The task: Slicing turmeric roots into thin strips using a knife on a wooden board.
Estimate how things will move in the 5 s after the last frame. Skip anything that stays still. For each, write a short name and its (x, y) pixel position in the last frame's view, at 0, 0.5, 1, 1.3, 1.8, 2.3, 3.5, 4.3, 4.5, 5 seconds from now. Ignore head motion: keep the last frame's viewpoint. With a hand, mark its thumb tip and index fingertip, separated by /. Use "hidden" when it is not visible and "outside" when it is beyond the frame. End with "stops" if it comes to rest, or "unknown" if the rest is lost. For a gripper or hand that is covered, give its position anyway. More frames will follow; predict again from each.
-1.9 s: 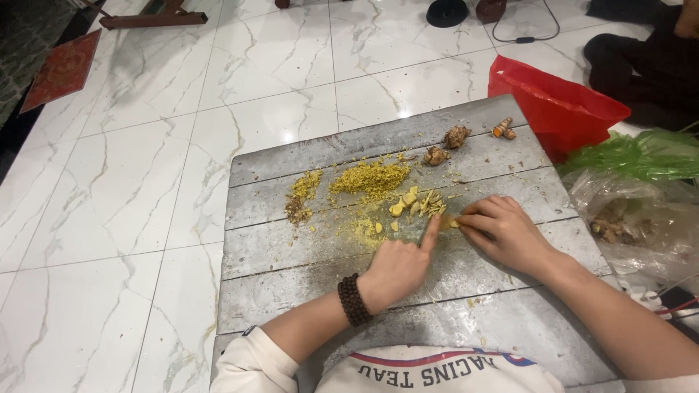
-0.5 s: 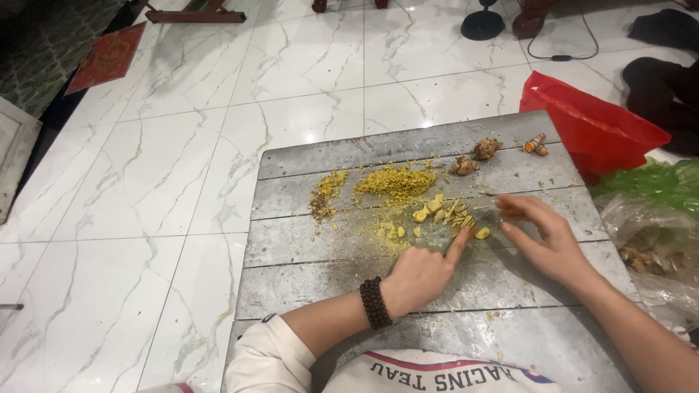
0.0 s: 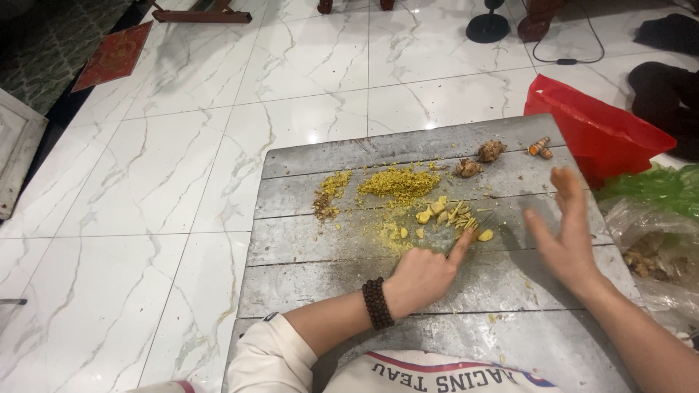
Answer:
right hand: (536, 211)/(572, 166) (506, 233)/(511, 202) (505, 234)/(510, 203) (505, 235)/(509, 203) (504, 236)/(510, 201) (504, 237)/(515, 200) (522, 223)/(518, 198) (513, 237)/(505, 220) (540, 227)/(538, 226) (567, 204)/(578, 217)

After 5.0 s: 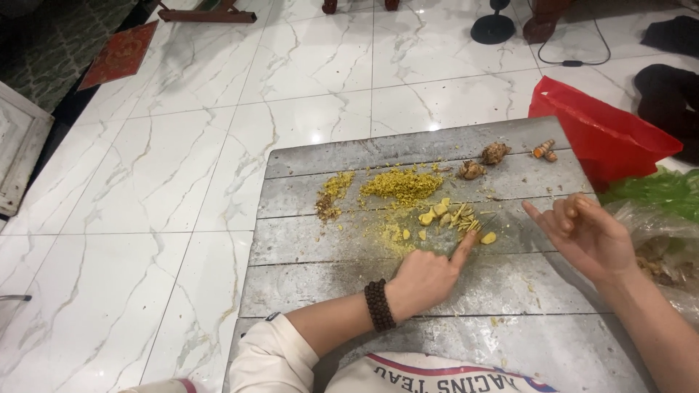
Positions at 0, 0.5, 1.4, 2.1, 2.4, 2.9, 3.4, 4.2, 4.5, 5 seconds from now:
small knife with yellow handle: (469, 240) (468, 240) (469, 236) (466, 236) (465, 235) (460, 241) (473, 242) (470, 254) stops
left hand: (453, 265)/(471, 230) (451, 265)/(469, 228) (453, 265)/(471, 227) (452, 265)/(467, 225) (451, 263)/(465, 225) (441, 262)/(452, 241) (446, 262)/(476, 233) (436, 284)/(474, 241) (455, 276)/(480, 237) (451, 281)/(477, 242)
right hand: (573, 206)/(583, 220) (573, 207)/(585, 223) (557, 206)/(567, 217) (517, 228)/(516, 227) (500, 246)/(499, 227) (500, 243)/(500, 232) (499, 247)/(498, 238) (499, 256)/(496, 243) (500, 257)/(497, 244) (493, 262)/(495, 247)

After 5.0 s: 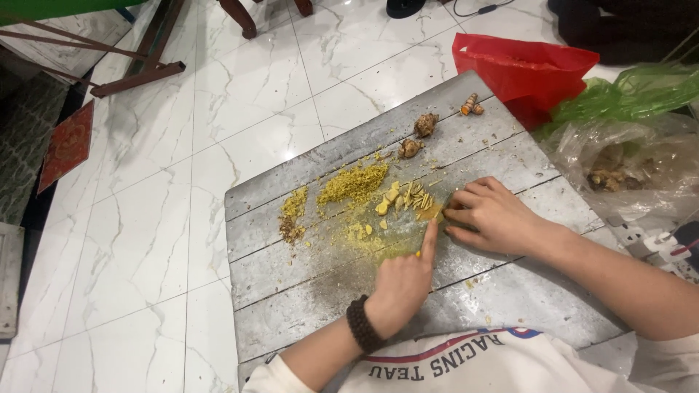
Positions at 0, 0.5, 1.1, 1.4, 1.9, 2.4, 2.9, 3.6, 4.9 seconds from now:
left hand: (418, 265)/(427, 221) (415, 287)/(425, 237) (415, 288)/(422, 241) (407, 288)/(422, 238) (416, 279)/(422, 230) (415, 268)/(431, 229) (412, 265)/(426, 223) (404, 265)/(421, 224) (415, 273)/(416, 226)

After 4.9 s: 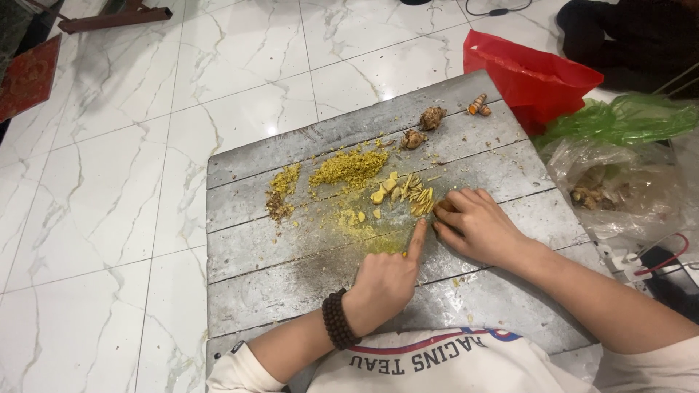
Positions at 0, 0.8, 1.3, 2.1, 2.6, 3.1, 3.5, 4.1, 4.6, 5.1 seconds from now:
small knife with yellow handle: (421, 227) (424, 227) (423, 221) (416, 234) (423, 227) (420, 234) (418, 236) (406, 234) (414, 225) (417, 229)
left hand: (407, 263)/(415, 216) (400, 264)/(423, 224) (407, 255)/(424, 214) (404, 273)/(418, 220) (410, 271)/(421, 223) (407, 273)/(420, 225) (410, 280)/(421, 234) (378, 266)/(409, 224) (384, 258)/(413, 222) (386, 262)/(416, 227)

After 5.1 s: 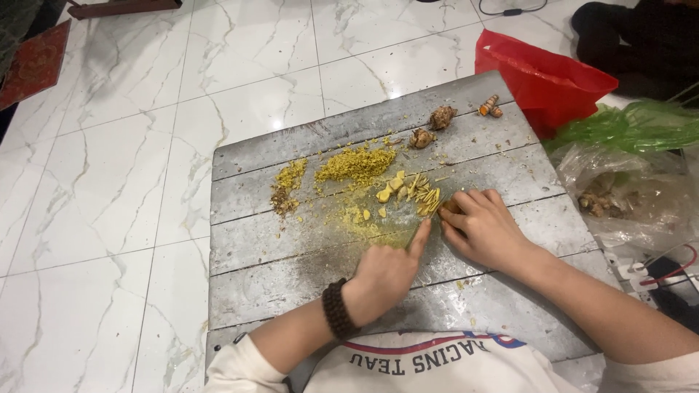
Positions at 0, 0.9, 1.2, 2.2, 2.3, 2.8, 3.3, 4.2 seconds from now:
small knife with yellow handle: (424, 227) (406, 232) (394, 234) (337, 232) (333, 230) (328, 227) (329, 226) (420, 220)
irregular yellow turmeric slice: (396, 182) (396, 182) (396, 182) (396, 182) (396, 182) (388, 183) (410, 158) (468, 200)
left hand: (391, 259)/(423, 225) (378, 264)/(402, 228) (377, 251)/(396, 223) (339, 250)/(346, 217) (331, 249)/(334, 220) (327, 243)/(333, 232) (328, 244)/(331, 235) (398, 239)/(427, 205)
right hand: (445, 224)/(441, 214) (443, 217)/(444, 207) (441, 216)/(442, 207) (440, 201)/(438, 194) (428, 193)/(426, 186) (394, 191)/(386, 190) (411, 169)/(402, 167) (464, 210)/(456, 200)

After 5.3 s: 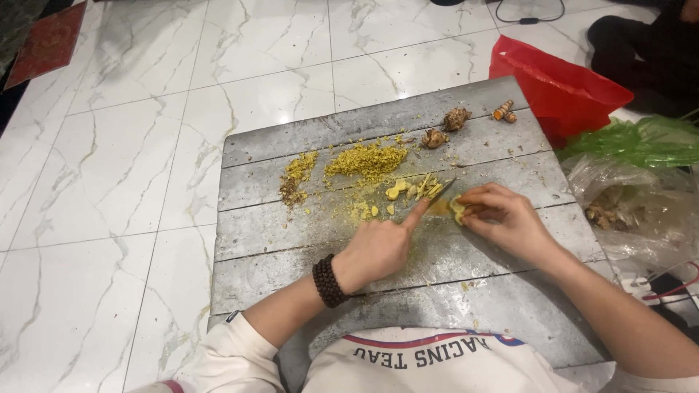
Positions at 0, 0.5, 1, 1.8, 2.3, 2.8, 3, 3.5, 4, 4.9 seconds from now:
small knife with yellow handle: (418, 212) (425, 212) (429, 218) (441, 215) (429, 221) (445, 216) (442, 223) (446, 225) (449, 215) (443, 216)
left hand: (398, 232)/(422, 202) (399, 239)/(427, 205) (402, 249)/(431, 215) (415, 247)/(444, 215) (407, 254)/(428, 217) (421, 248)/(445, 214) (424, 251)/(446, 215) (424, 255)/(445, 217) (429, 249)/(446, 212) (420, 249)/(443, 212)
right hand: (465, 224)/(460, 202) (457, 223)/(453, 211) (456, 222)/(450, 213) (457, 223)/(452, 213) (457, 222)/(453, 216) stops

